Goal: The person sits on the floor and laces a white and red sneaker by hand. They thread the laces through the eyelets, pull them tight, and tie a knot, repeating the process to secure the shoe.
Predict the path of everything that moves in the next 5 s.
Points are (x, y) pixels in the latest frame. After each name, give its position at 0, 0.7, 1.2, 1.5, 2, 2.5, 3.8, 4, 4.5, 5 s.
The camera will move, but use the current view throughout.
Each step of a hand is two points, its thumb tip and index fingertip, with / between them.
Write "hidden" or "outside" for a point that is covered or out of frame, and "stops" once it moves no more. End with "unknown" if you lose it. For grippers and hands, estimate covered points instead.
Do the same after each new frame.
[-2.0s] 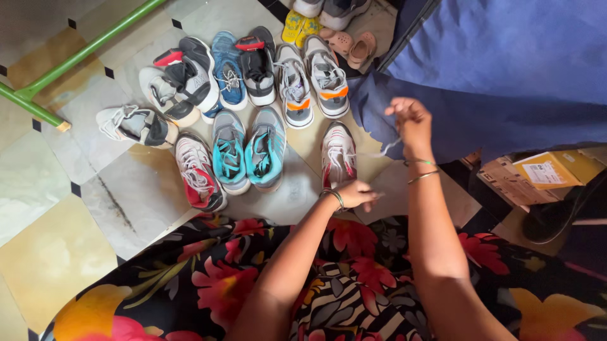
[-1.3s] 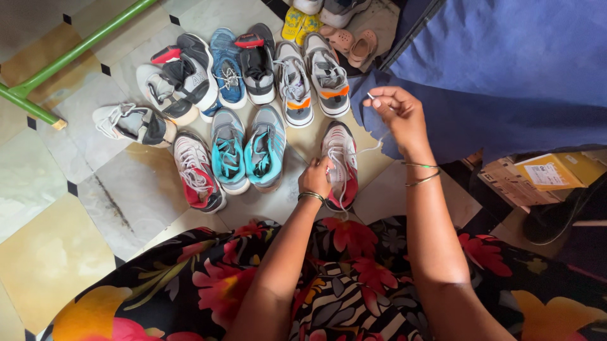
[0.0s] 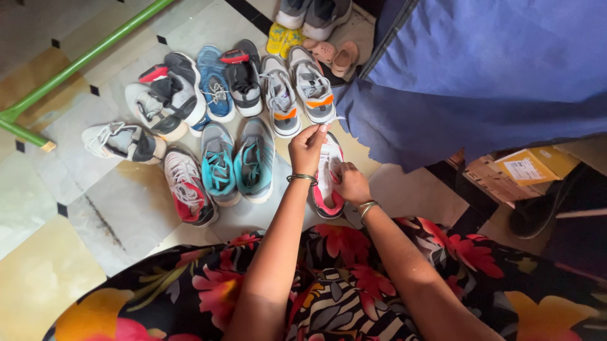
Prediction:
white and red sneaker: (328, 178) (334, 173) (331, 174) (342, 167) (349, 163) (363, 172) (365, 185) (368, 192) (377, 186) (371, 187)
white shoelace: (329, 156) (334, 165) (332, 165) (332, 161) (342, 156) (356, 173) (366, 187) stops
left hand: (324, 127)/(328, 125) (333, 161)/(328, 158) (332, 164)/(331, 161) (329, 139)/(328, 131) (308, 114)/(308, 121) (341, 128)/(341, 137) (363, 141)/(351, 153) (356, 148)/(366, 146) (357, 154)/(361, 147) (356, 154)/(357, 152)
right hand: (334, 181)/(338, 170) (343, 182)/(344, 172) (338, 176)/(340, 167) (346, 155)/(346, 148) (363, 145)/(361, 137) (376, 152)/(370, 144) (382, 170)/(372, 158) (385, 171)/(376, 163) (396, 163)/(391, 153) (387, 166)/(382, 155)

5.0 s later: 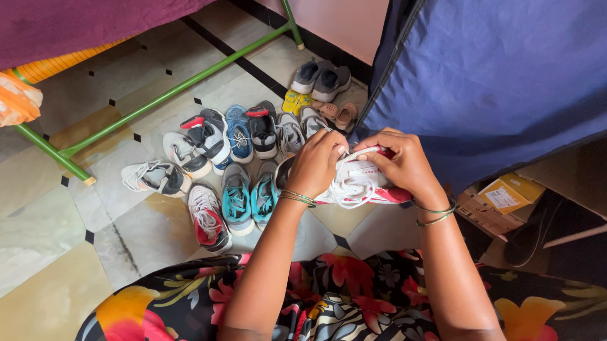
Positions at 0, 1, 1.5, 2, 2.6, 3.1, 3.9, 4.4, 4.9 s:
white and red sneaker: (353, 176) (349, 168) (337, 165) (351, 157) (351, 165) (355, 167) (364, 159) (361, 166) (360, 167)
white shoelace: (349, 175) (352, 171) (357, 167) (368, 161) (372, 160) (373, 160) (362, 152) (352, 166) (349, 169)
left hand: (340, 147)/(341, 145) (347, 145)/(343, 140) (355, 142)/(355, 135) (356, 143)/(355, 139) (368, 144)/(361, 140) (368, 143)/(360, 140) (358, 150)/(355, 143) (345, 150)/(346, 144) (344, 152)/(343, 151)
right hand: (363, 157)/(358, 147) (366, 150)/(364, 145) (378, 142)/(372, 140) (383, 140)/(377, 140) (380, 135)/(381, 136) (379, 136)/(381, 136) (373, 139)/(371, 136) (363, 145)/(363, 141) (358, 147)/(358, 143)

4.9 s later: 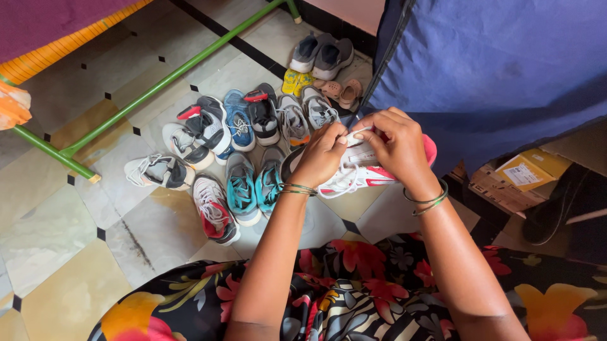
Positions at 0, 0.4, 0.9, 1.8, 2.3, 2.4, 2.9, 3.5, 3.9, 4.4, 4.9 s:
white and red sneaker: (358, 163) (363, 151) (344, 177) (341, 177) (335, 170) (331, 178) (333, 184) (332, 185) (334, 184) (335, 183) (336, 175)
white shoelace: (352, 156) (350, 160) (336, 172) (339, 172) (342, 165) (344, 176) (340, 175) (338, 174) (345, 183) (345, 190) (343, 182)
left hand: (345, 139)/(344, 137) (344, 137)/(343, 124) (327, 143)/(326, 143) (306, 125)/(312, 125) (293, 123)/(298, 123) (303, 127)/(308, 128) (335, 145)/(338, 149) (326, 149)/(330, 150) (319, 142)/(322, 144) (305, 165)/(300, 177) (329, 185)/(331, 176)
right hand: (359, 133)/(359, 129) (366, 128)/(366, 123) (348, 169)/(349, 166) (435, 118)/(431, 122) (405, 112)/(400, 119) (410, 125)/(405, 128) (345, 178)/(335, 167) (346, 173)/(344, 171) (400, 166)/(405, 161) (348, 192)/(350, 189) (341, 183)/(344, 193)

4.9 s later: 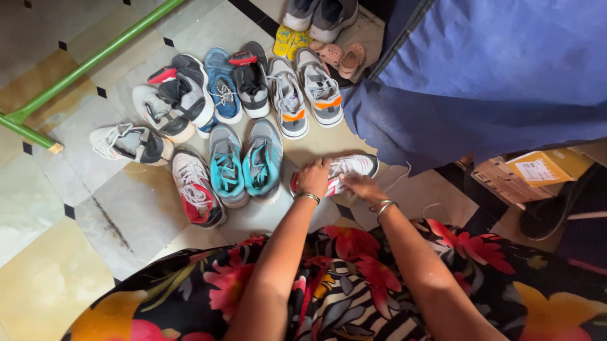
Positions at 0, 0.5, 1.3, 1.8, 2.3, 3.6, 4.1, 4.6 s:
white and red sneaker: (336, 175) (335, 156) (370, 191) (337, 209) (226, 185) (180, 177) (233, 182) (263, 181)
white shoelace: (340, 169) (335, 158) (369, 106) (353, 124) (299, 116) (302, 106) (378, 95) (323, 143)
left hand: (324, 171)/(326, 162) (319, 163)/(318, 155) (346, 143)/(342, 124) (283, 143)/(335, 99) (229, 148)/(271, 88) (224, 134)/(242, 86) (246, 135)/(266, 91) (264, 133)/(289, 95)
right hand: (338, 171)/(340, 180) (344, 160)/(352, 159) (380, 134)/(381, 133) (370, 154)/(374, 144) (339, 172)/(348, 145) (385, 166)/(379, 168) outside outside

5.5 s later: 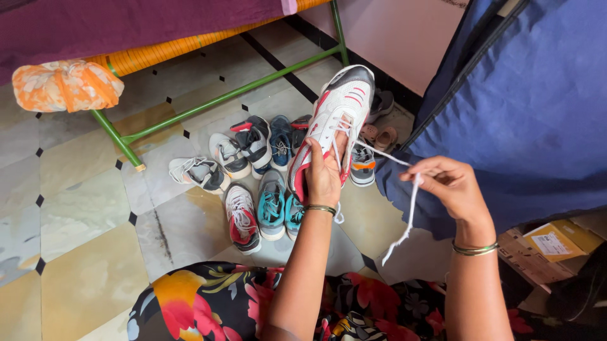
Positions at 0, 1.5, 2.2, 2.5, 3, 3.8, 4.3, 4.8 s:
white and red sneaker: (335, 131) (348, 135) (372, 145) (375, 148) stops
white shoelace: (375, 152) (381, 167) (382, 160) (387, 163) stops
left hand: (308, 139)/(333, 121) (322, 140)/(342, 130) (328, 152)/(366, 141) (329, 154)/(366, 142) (338, 154)/(370, 143) (349, 155)/(375, 149) (349, 154)/(378, 150) (360, 155)/(376, 150)
right hand: (418, 177)/(413, 169) (444, 155)/(441, 143) (379, 167)/(380, 157) (378, 167)/(381, 161) stops

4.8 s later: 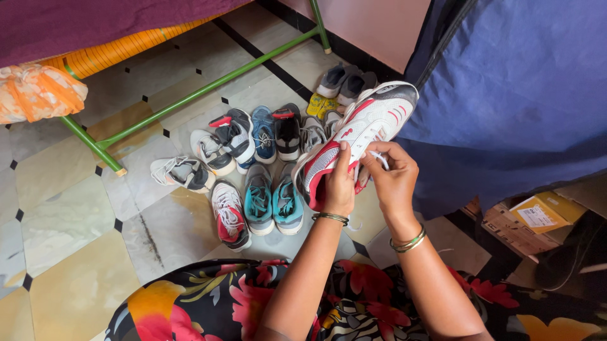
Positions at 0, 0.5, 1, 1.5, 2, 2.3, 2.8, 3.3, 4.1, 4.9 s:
white and red sneaker: (357, 140) (347, 138) (346, 143) (325, 151) (337, 146) (344, 142) (331, 148) (332, 144) (304, 134) (291, 129)
white shoelace: (373, 152) (366, 149) (366, 145) (335, 150) (333, 149) (334, 151) (335, 150) (335, 160) (329, 154) (340, 152)
left hand: (342, 145)/(358, 138) (346, 142)/(360, 142) (347, 148)/(354, 142) (317, 152)/(327, 148) (313, 151)/(335, 154) (315, 147)/(344, 142) (306, 155)/(328, 149) (299, 155)/(325, 145) (271, 150)/(295, 130) (264, 147)/(281, 125)
right hand: (364, 154)/(367, 148) (367, 154)/(377, 141) (374, 149)/(381, 146) (412, 206)/(421, 203) (324, 173)/(322, 168) (338, 173)/(345, 165) (354, 159)/(361, 161) (348, 174)/(346, 172) (377, 170)/(371, 176) (439, 173)/(431, 179)

